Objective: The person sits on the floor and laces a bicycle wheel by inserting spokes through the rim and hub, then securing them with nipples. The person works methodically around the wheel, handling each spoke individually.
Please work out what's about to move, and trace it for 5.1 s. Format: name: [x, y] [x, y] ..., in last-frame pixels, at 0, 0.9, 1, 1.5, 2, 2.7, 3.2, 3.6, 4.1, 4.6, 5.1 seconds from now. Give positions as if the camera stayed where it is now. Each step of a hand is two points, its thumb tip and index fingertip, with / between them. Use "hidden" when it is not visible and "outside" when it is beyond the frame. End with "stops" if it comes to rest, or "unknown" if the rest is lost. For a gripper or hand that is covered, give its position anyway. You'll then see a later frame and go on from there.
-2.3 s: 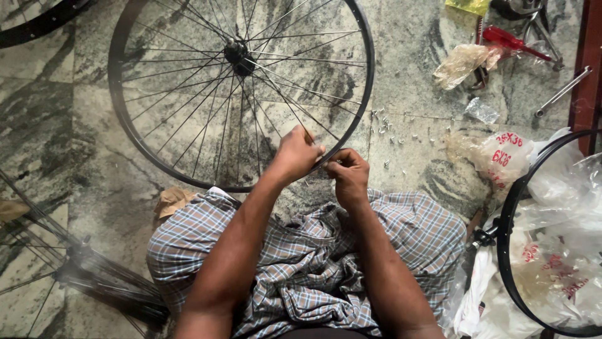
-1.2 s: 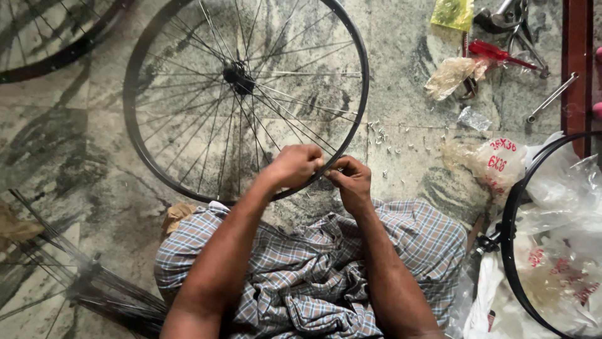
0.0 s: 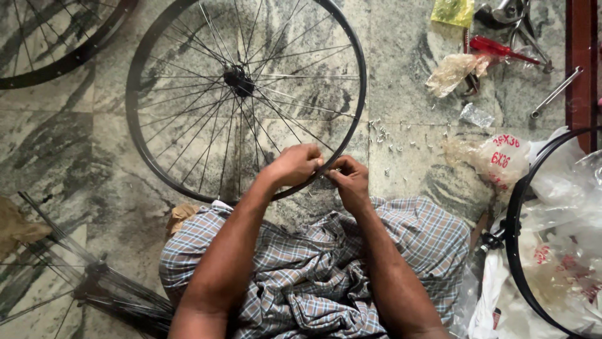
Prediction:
black spoked bicycle wheel: [241, 82] [232, 84] [232, 84] [231, 88] [230, 82] [236, 85] [273, 81] [280, 71] [270, 72] stops
left hand: [327, 160]/[321, 164] [285, 137]/[286, 136] [287, 138]/[286, 144] [302, 166]/[295, 166] [306, 154]/[306, 153] [321, 154]/[314, 156] [337, 158]/[328, 163] [345, 154]/[340, 162] [341, 153]/[338, 161] stops
right hand: [330, 172]/[332, 171] [314, 180]/[319, 181] [314, 179]/[318, 181] [309, 184]/[313, 186] [308, 185]/[308, 185] [353, 161]/[349, 155] [373, 162]/[368, 155] [366, 165]/[362, 164] [345, 169]/[346, 166] [340, 170]/[344, 167] [337, 171]/[340, 169]

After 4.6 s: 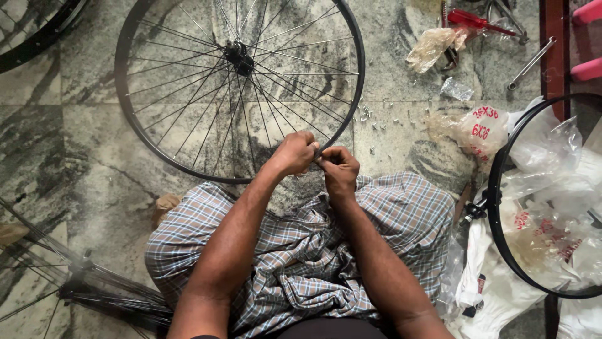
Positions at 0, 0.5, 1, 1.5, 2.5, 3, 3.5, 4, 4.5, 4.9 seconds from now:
left hand: [318, 142]/[312, 150] [316, 144]/[312, 151] [311, 147]/[305, 152] [309, 147]/[307, 150] [309, 141]/[300, 151] [309, 145]/[304, 152] [307, 145]/[298, 153] stops
right hand: [319, 158]/[323, 156] [316, 159]/[319, 158] [314, 156]/[318, 158] [313, 158]/[318, 158] [313, 156]/[315, 157] [309, 159]/[312, 159] stops

